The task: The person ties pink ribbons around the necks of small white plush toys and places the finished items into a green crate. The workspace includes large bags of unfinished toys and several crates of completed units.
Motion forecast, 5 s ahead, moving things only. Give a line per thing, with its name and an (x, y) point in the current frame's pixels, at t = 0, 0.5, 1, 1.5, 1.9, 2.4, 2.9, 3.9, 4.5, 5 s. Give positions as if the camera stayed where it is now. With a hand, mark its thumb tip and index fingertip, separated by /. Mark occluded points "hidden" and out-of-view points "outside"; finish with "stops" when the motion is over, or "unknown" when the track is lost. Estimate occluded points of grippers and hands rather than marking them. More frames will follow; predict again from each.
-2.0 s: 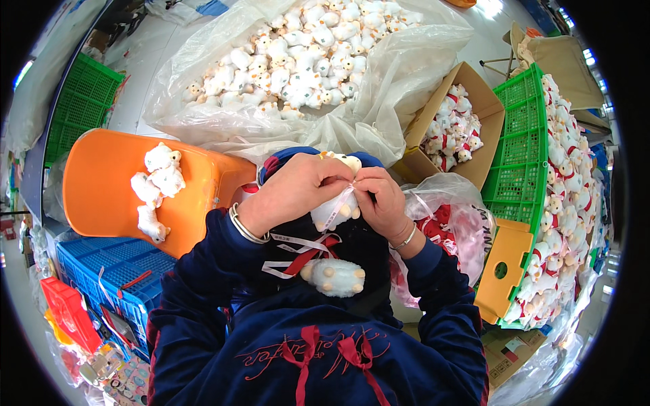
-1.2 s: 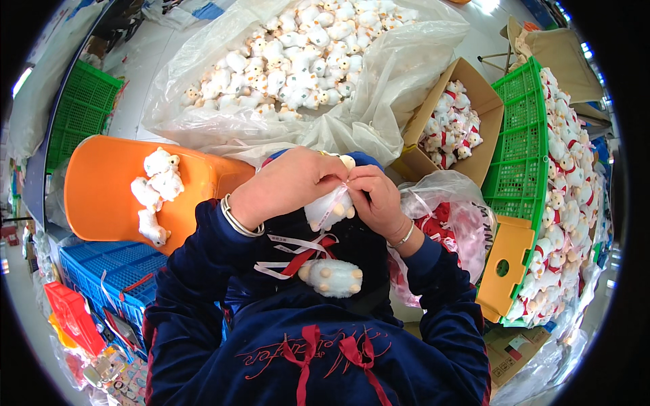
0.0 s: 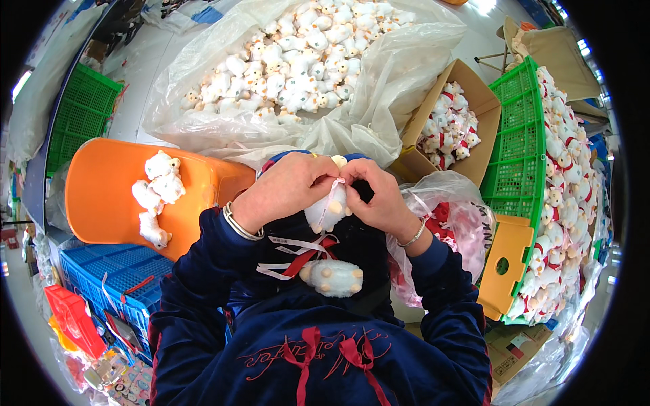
white plush toy: (329, 199) (330, 198) (331, 195) (332, 193) (329, 196) (324, 202) (325, 203) (331, 203) (345, 195) (353, 188)
red bib with pink ribbon: (337, 184) (338, 183) (336, 181) (338, 181) (333, 195) (324, 209) (321, 209) (337, 212) (352, 207) (359, 200)
left hand: (332, 182)/(332, 178) (330, 182)/(329, 178) (320, 183)/(316, 182) (329, 187)/(318, 186) (325, 206)/(317, 200) (303, 196)/(310, 212) (310, 217)/(313, 219) (319, 215)/(319, 211) (346, 207)/(342, 215) (352, 199)/(341, 202)
right hand: (347, 189)/(346, 176) (345, 187)/(345, 173) (352, 187)/(352, 174) (381, 163)/(366, 166) (346, 200)/(345, 190) (341, 208)/(342, 203) (341, 203)/(343, 201) (346, 206)/(350, 207) (360, 204)/(363, 204) (365, 189)/(366, 193)

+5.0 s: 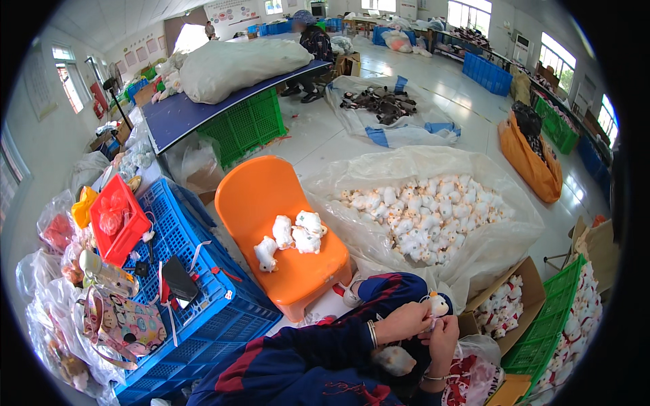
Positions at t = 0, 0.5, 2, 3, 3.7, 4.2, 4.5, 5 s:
white plush toy: (434, 313) (429, 308) (420, 310) (423, 309) (417, 313) stops
red bib with pink ribbon: (433, 322) (429, 314) (420, 313) stops
left hand: (432, 317)/(423, 318) (426, 309)/(425, 313) (421, 311)/(415, 297) (421, 307)/(417, 306) (414, 306)/(407, 309) (415, 302)/(412, 298) (414, 315)/(405, 314) (416, 310)/(414, 310)
right hand: (438, 318)/(437, 321) (435, 313)/(431, 318) (431, 314)/(427, 318) (432, 312)/(425, 318) (431, 312)/(424, 319) (434, 313)/(424, 319) (426, 315)/(423, 317) (424, 315)/(421, 319)

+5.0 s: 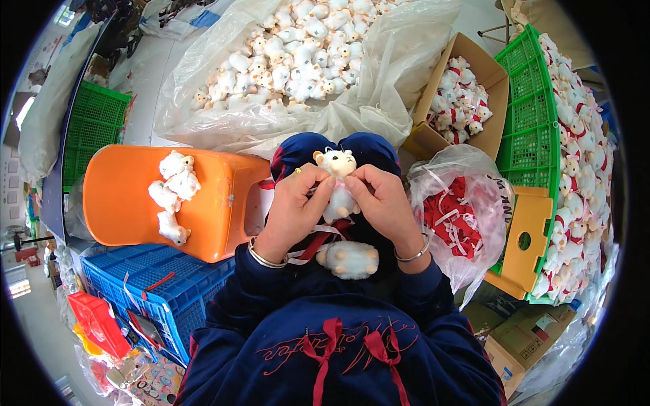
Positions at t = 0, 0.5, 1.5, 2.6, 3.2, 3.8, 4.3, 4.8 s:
right hand: (347, 182)/(350, 185) (339, 182)/(349, 188) (347, 177)/(348, 184) (351, 182)/(353, 188) (350, 182)/(355, 189) (360, 173)/(364, 188) stops

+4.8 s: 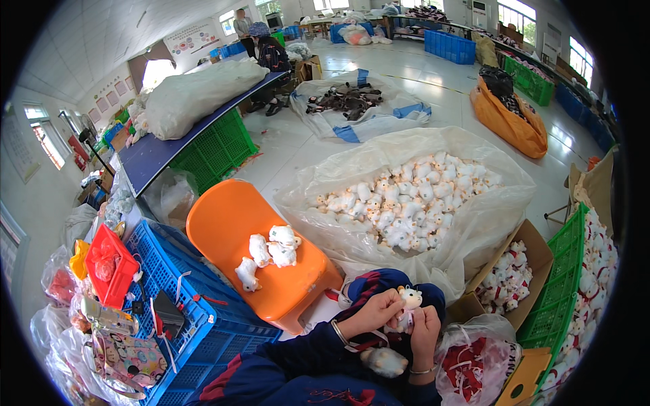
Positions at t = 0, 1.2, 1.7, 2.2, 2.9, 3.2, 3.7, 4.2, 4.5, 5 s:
white plush toy: (406, 308) (521, 274) (513, 280) hidden hidden hidden hidden hidden hidden hidden
red bib with pink ribbon: (407, 314) (528, 275) hidden hidden hidden hidden hidden hidden hidden hidden
red bib with pink ribbon: (370, 342) (370, 342) (370, 342) (388, 321) (412, 308) (412, 308) (385, 330) (393, 326) (394, 325) (414, 325)
left hand: (402, 303)/(398, 307) (387, 295)/(387, 302) (374, 283)/(375, 291) (384, 321)/(392, 309) (379, 305)/(384, 298) (371, 304)/(370, 305) (379, 324)/(376, 323) (387, 313)/(391, 309) (386, 321)/(390, 318) (399, 317)/(399, 317)
right hand: (418, 308)/(416, 318) (526, 302)/(523, 297) (402, 335)/(405, 329) (391, 325)/(391, 326) (431, 308)/(429, 311) (449, 308)/(448, 310) (392, 331)/(391, 329) (396, 328)/(399, 329) (394, 328)/(399, 328) (436, 311)/(419, 324)

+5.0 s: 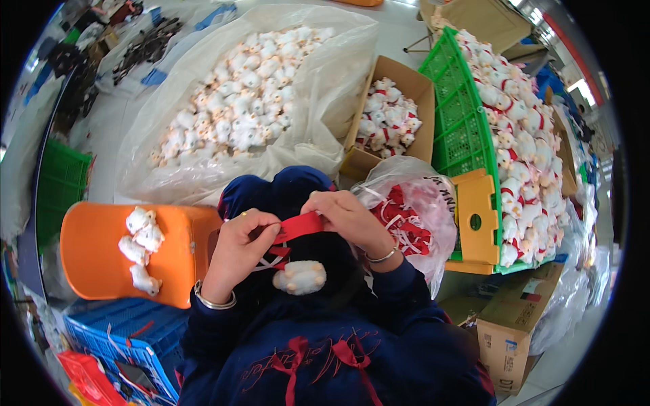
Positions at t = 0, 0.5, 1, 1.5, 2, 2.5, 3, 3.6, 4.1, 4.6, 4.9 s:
white plush toy: (301, 277) (301, 277) (301, 277) (285, 281) (308, 268) (280, 226) (280, 231) (267, 209) (281, 191) (260, 272) (269, 260)
red bib with pink ribbon: (298, 226) (291, 231) (264, 233) (226, 219) (234, 220) (244, 207) (253, 221) (240, 236) (212, 219) (252, 219) (245, 256)
left hand: (275, 228)/(275, 227) (274, 237)/(273, 236) (255, 223)/(261, 223) (212, 210)/(214, 205) (216, 215)/(217, 206) (247, 221)/(249, 212) (245, 225)/(244, 226) (238, 211)/(241, 221) (188, 192)/(195, 196) (251, 217)/(249, 225) (247, 245)/(253, 235)
right hand: (311, 197)/(304, 220) (304, 217)/(305, 216) (266, 251)/(275, 245) (287, 289)/(286, 273) (300, 271)/(297, 245) (275, 231)/(276, 206) (292, 198)/(278, 203) (252, 245)/(251, 211) (279, 215)/(283, 179) (267, 282)/(247, 251) (277, 270)/(260, 242)

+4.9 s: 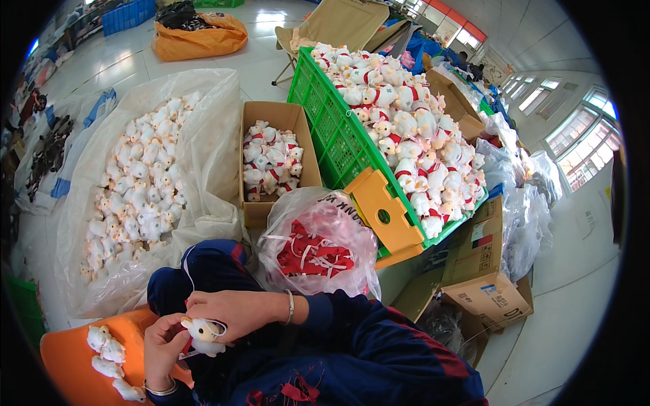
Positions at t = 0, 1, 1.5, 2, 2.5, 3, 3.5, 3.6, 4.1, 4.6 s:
white plush toy: (205, 336) (205, 336) (204, 333) (205, 323) (210, 310) (207, 305) (211, 306) (210, 306) (194, 285) (196, 284)
red bib with pink ribbon: (187, 340) (188, 329) (192, 340) (201, 330) (205, 316) (199, 311) (204, 313) (203, 312) (199, 302) (198, 300)
left hand: (186, 329)/(186, 319) (187, 328)/(188, 321) (193, 334)/(193, 329) (223, 328)/(209, 312) (225, 310)/(218, 296) (211, 303)/(211, 291) (218, 306)/(215, 294) (217, 305)/(214, 293) (202, 297)/(195, 288) (203, 298)/(195, 287)
right hand: (217, 341)/(192, 323) (219, 339)/(188, 323) (219, 336)/(194, 320) (210, 329)/(199, 308) (205, 317)/(195, 292) (210, 309)/(204, 291) (220, 323)/(209, 290) (219, 321)/(210, 287) (196, 304)/(197, 278) (198, 305)/(195, 278)

